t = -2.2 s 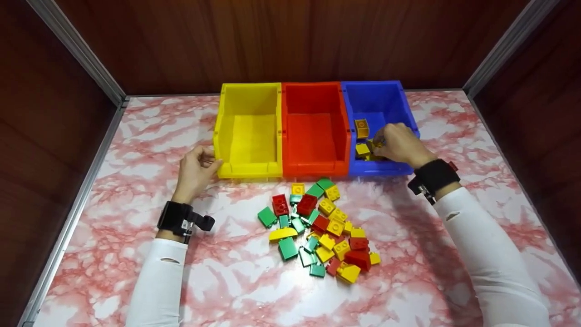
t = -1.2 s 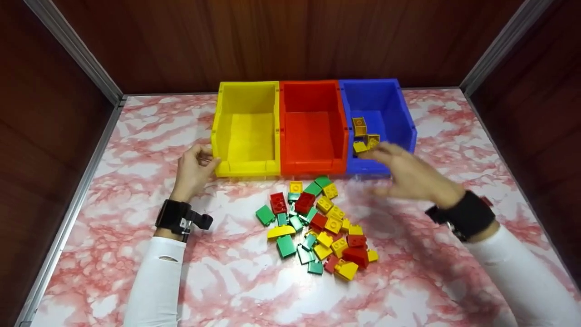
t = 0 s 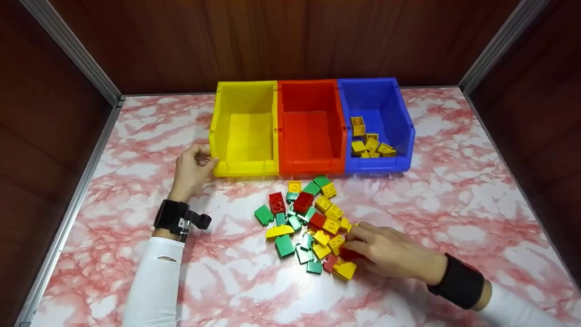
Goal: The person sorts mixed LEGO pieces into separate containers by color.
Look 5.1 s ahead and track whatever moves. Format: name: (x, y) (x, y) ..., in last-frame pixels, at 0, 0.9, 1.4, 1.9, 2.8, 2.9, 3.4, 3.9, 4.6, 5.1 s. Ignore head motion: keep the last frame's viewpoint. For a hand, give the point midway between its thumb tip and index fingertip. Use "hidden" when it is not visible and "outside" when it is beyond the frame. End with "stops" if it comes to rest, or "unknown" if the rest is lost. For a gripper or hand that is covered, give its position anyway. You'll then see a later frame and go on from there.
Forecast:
red sloped brick: (350, 253) (337, 179) (314, 143) (308, 148) stops
small red brick: (355, 239) (355, 239) (355, 239) (355, 239) (355, 239) (355, 239) (355, 239) (359, 225) (333, 171) (319, 147)
right hand: (354, 251) (340, 180) (317, 144) (313, 142) (325, 175) (332, 185) (354, 226) (354, 225) (331, 170) (325, 146)

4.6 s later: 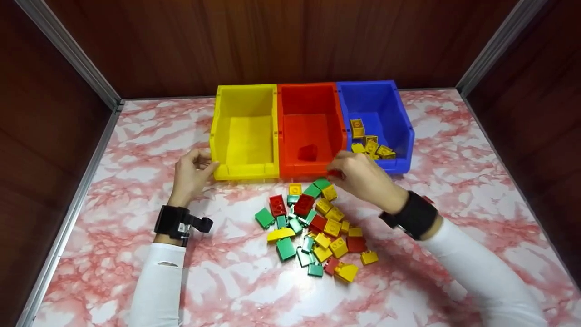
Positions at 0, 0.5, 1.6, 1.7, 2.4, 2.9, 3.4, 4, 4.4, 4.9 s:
small red brick: (334, 174) (320, 149) (319, 157) stops
small yellow brick: (355, 232) (355, 232) (355, 232) (355, 232) (355, 231) (359, 222) (360, 222) (363, 202) (369, 156) (367, 146)
right hand: (332, 173) (325, 149) (320, 170) (328, 179) (355, 221) (359, 211) (355, 220) (358, 205) (368, 159) (368, 146)

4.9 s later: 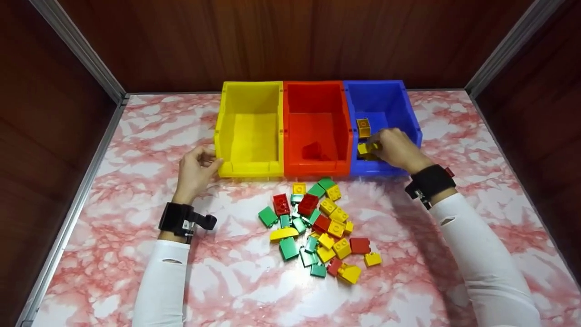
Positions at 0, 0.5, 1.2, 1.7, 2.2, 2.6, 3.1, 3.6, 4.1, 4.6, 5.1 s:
red square brick: (360, 245) (360, 245) (360, 245) (360, 244) (365, 235) (359, 196) (327, 156) (306, 144) (305, 154) stops
right hand: (374, 147) (369, 160) (358, 233) (356, 241) (363, 234) (355, 199) (324, 160) (305, 147) (304, 147) (328, 169) (334, 194)

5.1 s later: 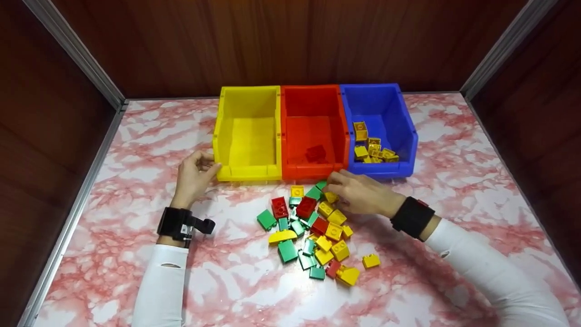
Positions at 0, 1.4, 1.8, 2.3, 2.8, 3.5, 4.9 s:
yellow square brick: (331, 195) (375, 152) (377, 150) (375, 155) stops
narrow yellow brick: (371, 261) (371, 261) (371, 261) (371, 261) (371, 261) (369, 254) (371, 148)
right hand: (332, 196) (378, 153) (378, 152) (376, 159) (372, 212) (366, 258) (368, 150)

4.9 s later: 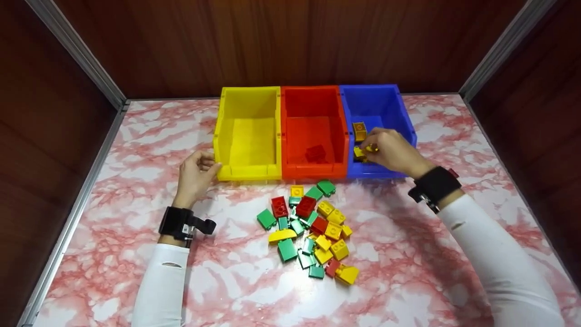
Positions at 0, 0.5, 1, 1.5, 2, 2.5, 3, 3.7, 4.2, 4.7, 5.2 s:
green brick: (326, 187) (326, 187) (326, 187) (326, 187) (325, 186) (341, 193) (348, 200) (338, 188) (293, 166) (248, 153) (250, 154)
right hand: (368, 150) (364, 149) (364, 152) (340, 189) (336, 198) (353, 206) (349, 202) (335, 190) (294, 169) (249, 152) (251, 150)

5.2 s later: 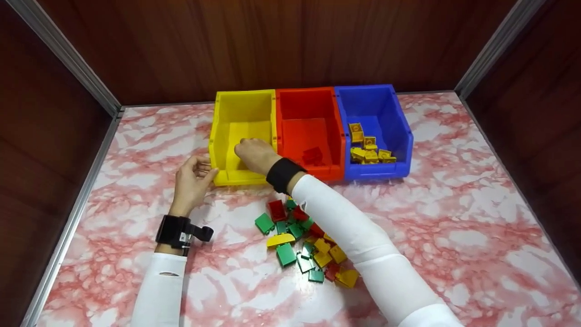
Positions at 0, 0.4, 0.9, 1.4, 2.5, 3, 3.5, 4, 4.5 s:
long red brick: (300, 213) (300, 213) (300, 213) (300, 213) (302, 180) (295, 150) (290, 154) (295, 158) (295, 158)
right hand: (247, 155) (245, 156) (246, 167) (284, 203) (300, 184) (293, 153) (291, 156) (298, 155) (315, 193)

